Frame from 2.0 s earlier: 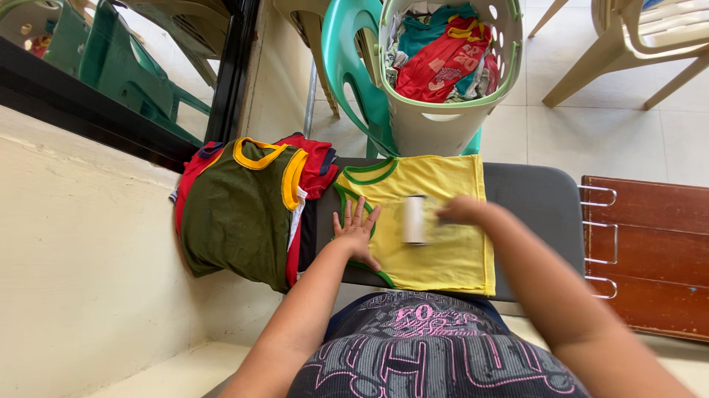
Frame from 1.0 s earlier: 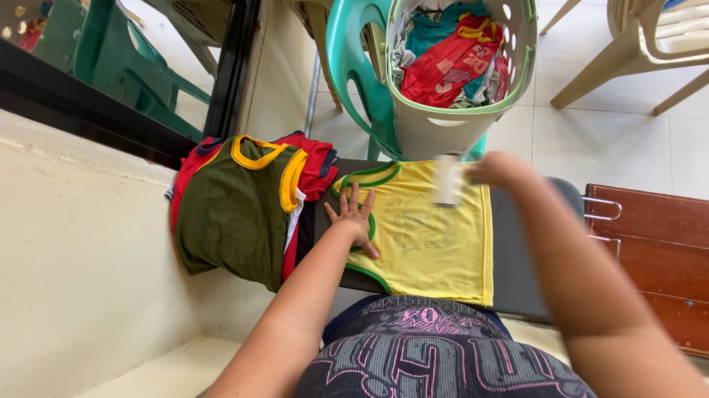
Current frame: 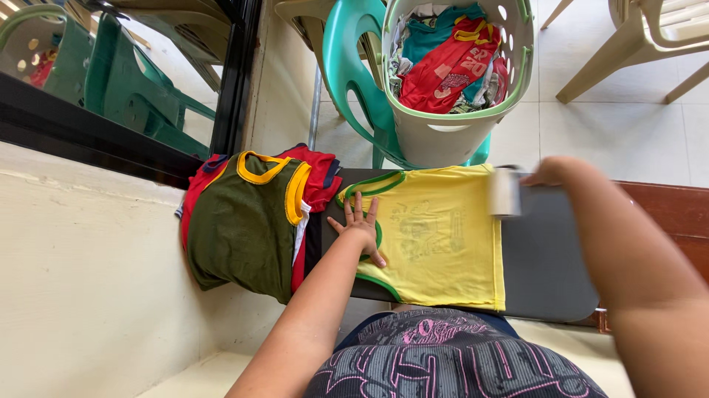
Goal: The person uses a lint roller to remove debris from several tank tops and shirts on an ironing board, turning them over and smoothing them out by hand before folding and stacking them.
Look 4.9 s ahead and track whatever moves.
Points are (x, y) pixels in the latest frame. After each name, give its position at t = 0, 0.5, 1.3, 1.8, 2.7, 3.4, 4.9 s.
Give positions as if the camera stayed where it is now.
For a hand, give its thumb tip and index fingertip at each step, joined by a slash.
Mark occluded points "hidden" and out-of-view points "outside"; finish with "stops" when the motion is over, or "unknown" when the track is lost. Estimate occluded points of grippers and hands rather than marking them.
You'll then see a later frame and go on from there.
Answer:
lint roller with grey handle: (516, 189) (453, 219) (572, 235) (486, 253) (504, 252) (445, 265) (493, 228)
right hand: (518, 185)/(539, 184) (464, 219)/(479, 221) (546, 232)/(567, 235) (496, 251)/(513, 254) (514, 250)/(532, 250) (459, 264)/(466, 271) (500, 230)/(511, 239)

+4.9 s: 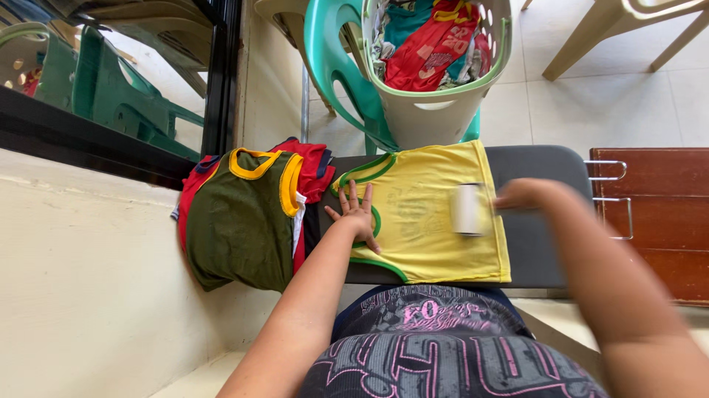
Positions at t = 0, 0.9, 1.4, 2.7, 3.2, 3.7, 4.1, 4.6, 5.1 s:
lint roller with grey handle: (480, 207) (477, 173) (535, 222) (541, 205) stops
yellow tank top with green trim: (428, 214) (428, 214) (428, 214) (429, 212) (401, 223) stops
left hand: (379, 253)/(367, 183) (378, 256)/(367, 187) (379, 256)/(366, 188) (454, 212)/(453, 200) (341, 210)/(347, 202) (317, 173)/(304, 155) (373, 263)/(349, 253) (356, 271)/(339, 261) (349, 220)/(331, 205)
right hand: (486, 207)/(498, 216) (485, 168)/(502, 168) (539, 218)/(564, 226) (431, 238)/(451, 213) (489, 240)/(486, 231) (512, 174)/(521, 149) (477, 238)/(487, 215) (506, 246)/(503, 238) (476, 198)/(483, 189)

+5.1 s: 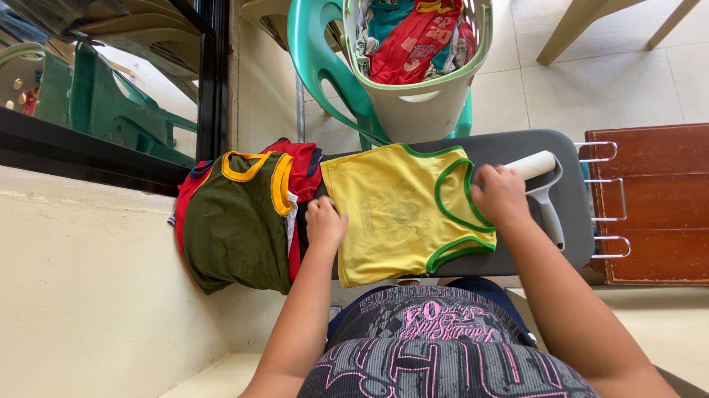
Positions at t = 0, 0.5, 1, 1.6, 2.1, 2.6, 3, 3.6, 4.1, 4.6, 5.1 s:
lint roller with grey handle: (537, 186) (537, 186) (540, 191) (556, 243) (472, 236) (401, 232) (518, 186) (539, 179) (532, 176) (424, 176) (405, 202)
left hand: (347, 217)/(329, 202) (339, 184)/(322, 177) (399, 260)/(389, 214) (392, 284)/(380, 215) (388, 283)/(381, 215) (387, 276)/(380, 205) (393, 267)/(377, 200) (389, 260)/(375, 194) (391, 257)/(378, 194) (387, 259)/(376, 196) (384, 260)/(375, 192)
right hand: (473, 188)/(480, 179) (474, 168)/(475, 148) (532, 213)/(545, 227) (558, 245)/(572, 248) (482, 233)/(499, 239) (415, 230)/(430, 230) (522, 182)/(544, 185) (532, 173)/(548, 174) (537, 172)/(556, 180) (437, 175)/(447, 180) (417, 196)/(427, 200)

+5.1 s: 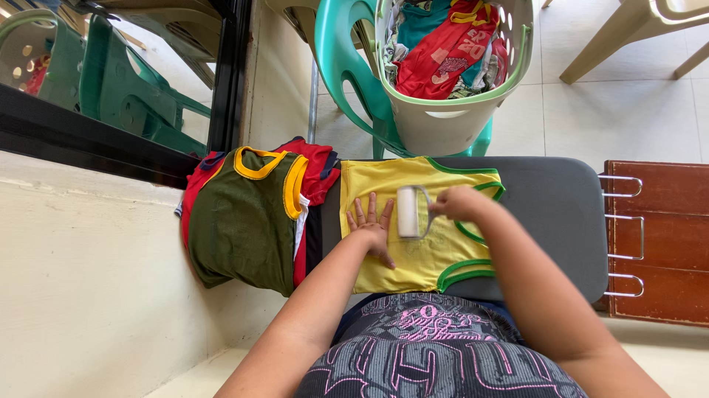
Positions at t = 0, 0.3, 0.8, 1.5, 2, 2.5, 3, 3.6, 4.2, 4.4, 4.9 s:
lint roller with grey handle: (419, 211) (553, 218) (468, 248) (493, 258) (422, 241) (443, 203) (539, 207) (570, 211) (572, 235) (451, 207) (572, 242)
left hand: (394, 268)/(389, 199) (394, 270)/(389, 199) (393, 271)/(390, 200) (393, 270)/(391, 199) (393, 271)/(392, 198) (393, 269)/(391, 198) (394, 268)/(390, 196) (391, 271)/(388, 199) (391, 270)/(387, 198) (395, 271)/(386, 200) (389, 251)/(372, 219)
right hand: (432, 207)/(440, 211) (558, 216)/(578, 219) (481, 249)/(492, 253) (505, 256)/(517, 262) (434, 241)/(440, 240) (465, 204)/(465, 210) (548, 205)/(571, 210) (539, 197)/(561, 205) (566, 226)/(579, 230) (472, 208)/(475, 210) (588, 239)/(602, 252)

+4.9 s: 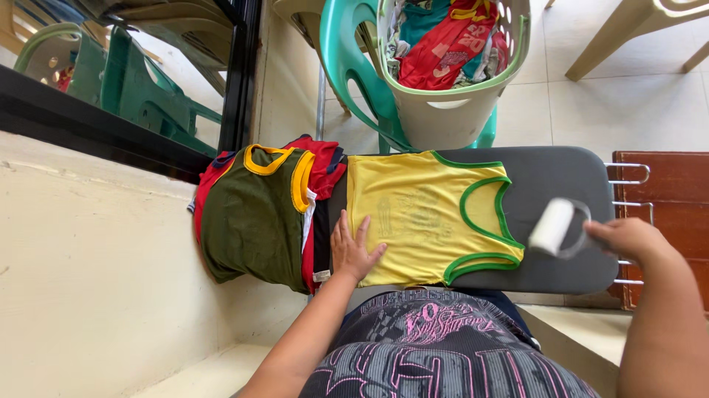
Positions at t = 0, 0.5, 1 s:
lint roller with grey handle: (565, 229) (561, 210) (561, 210)
left hand: (383, 243)/(366, 213) (347, 259)/(360, 242) (336, 260)/(353, 240)
right hand: (581, 225)/(596, 238) (505, 261)/(488, 246) (515, 240)/(512, 236)

